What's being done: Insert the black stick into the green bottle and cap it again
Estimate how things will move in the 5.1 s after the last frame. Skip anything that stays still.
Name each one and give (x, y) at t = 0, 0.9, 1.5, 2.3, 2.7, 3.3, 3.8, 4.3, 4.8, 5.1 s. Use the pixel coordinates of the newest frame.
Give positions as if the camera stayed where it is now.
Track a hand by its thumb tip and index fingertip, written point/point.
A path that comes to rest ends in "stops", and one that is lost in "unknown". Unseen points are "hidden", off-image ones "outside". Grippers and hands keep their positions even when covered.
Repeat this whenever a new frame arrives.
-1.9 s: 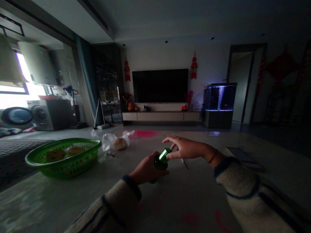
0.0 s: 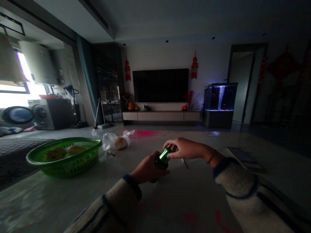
shiny green cap: (165, 155) (166, 155) (168, 155) (169, 156) (170, 149) (179, 142) (178, 140) (168, 149) (168, 152) (163, 151)
left hand: (168, 173)/(163, 160) (168, 173)/(163, 160) (168, 173)/(162, 159) (168, 173)/(163, 158) (168, 162)/(162, 153) (166, 159)/(158, 150) (159, 150)/(153, 142) (161, 155)/(158, 146) (163, 156)/(160, 149) (163, 156)/(160, 147)
right hand: (168, 158)/(164, 151) (171, 158)/(166, 151) (176, 159)/(168, 151) (176, 162)/(169, 153) (175, 155)/(170, 146) (181, 147)/(178, 140) (180, 146)/(177, 139) (173, 156)/(167, 146) (170, 160)/(164, 150) (168, 149)/(165, 146)

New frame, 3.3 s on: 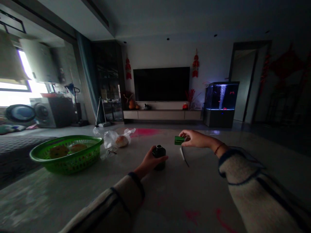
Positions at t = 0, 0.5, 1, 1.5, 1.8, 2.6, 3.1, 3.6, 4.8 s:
shiny green cap: (180, 140) (179, 138) (170, 147) (169, 150) (164, 149) (172, 144) (194, 152) (195, 152) hidden
left hand: (167, 157)/(159, 147) (160, 147)/(154, 140) (162, 152)/(159, 144) (164, 153)/(161, 147) (164, 154)/(161, 145) (166, 154)/(163, 143) (162, 151)/(160, 144) (161, 151)/(159, 145) (163, 164)/(159, 150)
right hand: (182, 145)/(179, 138) (181, 144)/(178, 137) (174, 153)/(168, 144) (171, 157)/(165, 148) (169, 146)/(166, 144) (174, 142)/(173, 141) (193, 149)/(194, 152) (194, 150)/(196, 152) (181, 153)/(183, 153)

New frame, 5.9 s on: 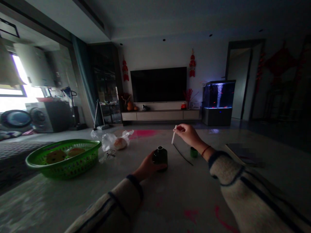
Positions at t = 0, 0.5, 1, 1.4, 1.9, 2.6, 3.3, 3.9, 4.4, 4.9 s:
short white stick: (174, 135) (167, 139) (165, 141) (165, 142) (164, 145) (162, 148) stops
long thin black stick: (182, 156) (182, 156) (182, 156) (182, 156) (182, 156) (182, 156) (182, 156) (178, 155) (170, 144) (173, 123)
left hand: (165, 166)/(161, 151) (167, 164)/(163, 152) (159, 152)/(161, 154) stops
right hand: (173, 130)/(175, 131) (168, 133)/(168, 134) (166, 137)/(166, 133) (166, 138)/(164, 135) (164, 142)/(161, 141) (163, 147)/(161, 148) (181, 153)/(182, 153) (184, 157)/(183, 155) (175, 148)/(173, 147) (169, 134)/(171, 133)

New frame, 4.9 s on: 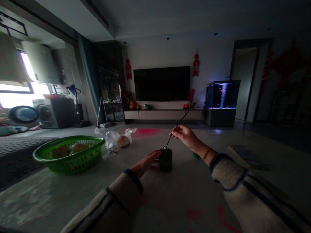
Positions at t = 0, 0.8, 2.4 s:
long thin black stick: (181, 120) (168, 133) (162, 135)
right hand: (172, 133)/(174, 131) (169, 137)/(166, 142) (164, 173)/(161, 158)

